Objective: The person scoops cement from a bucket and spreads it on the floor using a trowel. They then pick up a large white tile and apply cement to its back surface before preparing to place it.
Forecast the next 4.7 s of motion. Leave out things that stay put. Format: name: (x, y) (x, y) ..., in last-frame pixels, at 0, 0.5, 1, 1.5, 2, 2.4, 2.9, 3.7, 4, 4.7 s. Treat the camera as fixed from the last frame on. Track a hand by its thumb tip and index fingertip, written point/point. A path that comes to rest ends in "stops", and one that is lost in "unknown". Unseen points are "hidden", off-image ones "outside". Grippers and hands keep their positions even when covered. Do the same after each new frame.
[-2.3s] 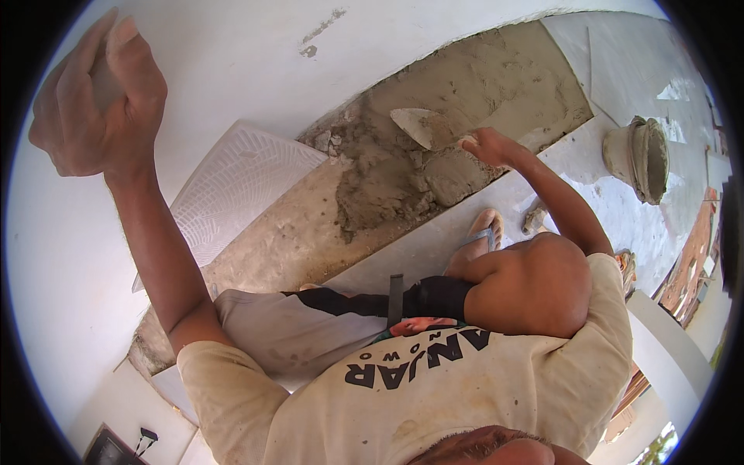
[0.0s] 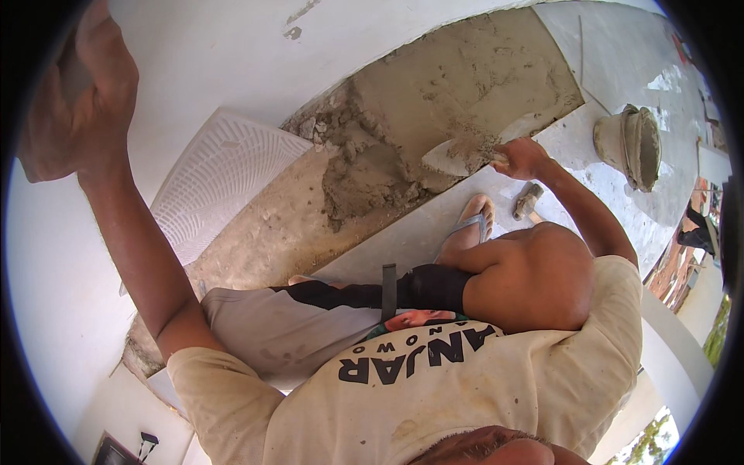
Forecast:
steel trowel with wooden handle: (465, 156) (464, 169) (458, 172) (504, 123) (510, 121) (533, 88) (523, 109) (608, 343) (613, 387) (693, 310)
right hand: (497, 167)/(499, 152) (494, 177)/(500, 166) (488, 184)/(494, 172) (525, 145)/(535, 142) (527, 146)/(536, 145) (537, 121)/(551, 121) (527, 140)/(539, 142) (604, 367)/(598, 370) (602, 407)/(587, 416) (686, 332)/(675, 335)

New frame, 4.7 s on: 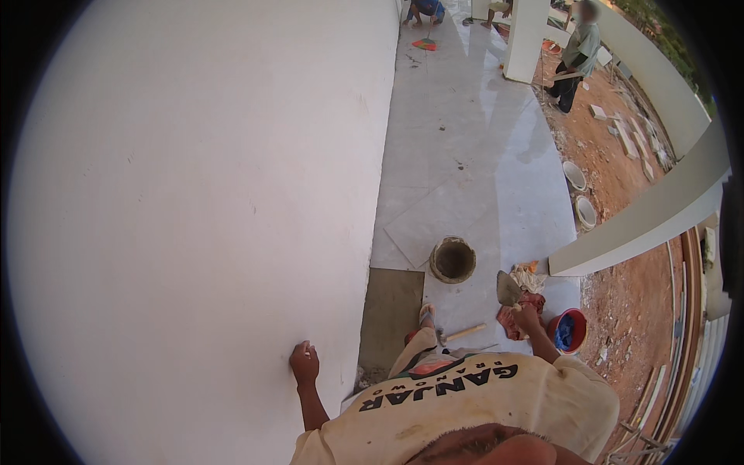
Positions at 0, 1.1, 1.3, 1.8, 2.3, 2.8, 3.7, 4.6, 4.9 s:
steel trowel with wooden handle: (511, 295) (512, 261) (513, 246) (516, 200) (497, 189) (472, 216) (438, 264) (389, 301) (403, 299)
left hand: (311, 346)/(309, 342) (320, 322)/(321, 328) (336, 317)/(335, 325) (426, 323)/(421, 330) (470, 331)/(466, 341) (502, 317)/(490, 336) (495, 350)/(501, 354) (493, 440)/(499, 435) (496, 449)/(499, 449)
right hand: (513, 310)/(517, 312) (511, 280)/(518, 279) (517, 266)/(523, 263) (528, 212)/(534, 217) (509, 195)/(516, 197) (489, 214)/(495, 213) (451, 247)/(455, 243) (395, 286)/(396, 283) (406, 284)/(407, 279)

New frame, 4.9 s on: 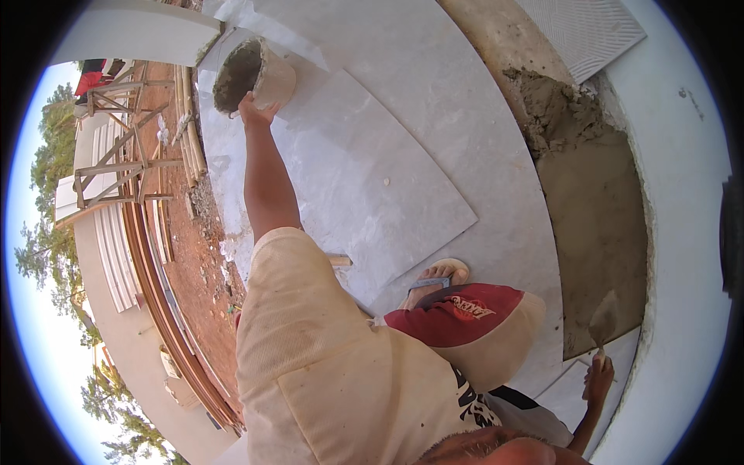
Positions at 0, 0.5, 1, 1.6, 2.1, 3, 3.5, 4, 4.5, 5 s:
steel trowel with wooden handle: (603, 329) (614, 316) (616, 324) (590, 393) (573, 406) (540, 421) stops
white bucket of cement: (253, 77) (255, 78) (285, 83) (400, 93) (571, 277) (546, 354) (534, 333) stops
large white-grey tile: (566, 395) (566, 395) (566, 395) (566, 395) (566, 395) (566, 395) (566, 395) (551, 403) (544, 388) (546, 387)
left hand: (251, 91)/(253, 95) (247, 88)/(254, 91) (232, 73)/(248, 72) (315, 70)/(339, 73) (559, 233)/(560, 241) (558, 353)/(547, 344) (516, 285)/(508, 272) (596, 354)/(607, 335) (586, 360)/(599, 339) (595, 355)/(601, 332)
right hand: (598, 356)/(595, 362) (606, 343)/(603, 350) (603, 352)/(601, 357) (568, 409)/(563, 410) (542, 422)/(542, 417) (535, 426)/(538, 418) (490, 435)/(483, 439) (495, 434)/(486, 439) stops

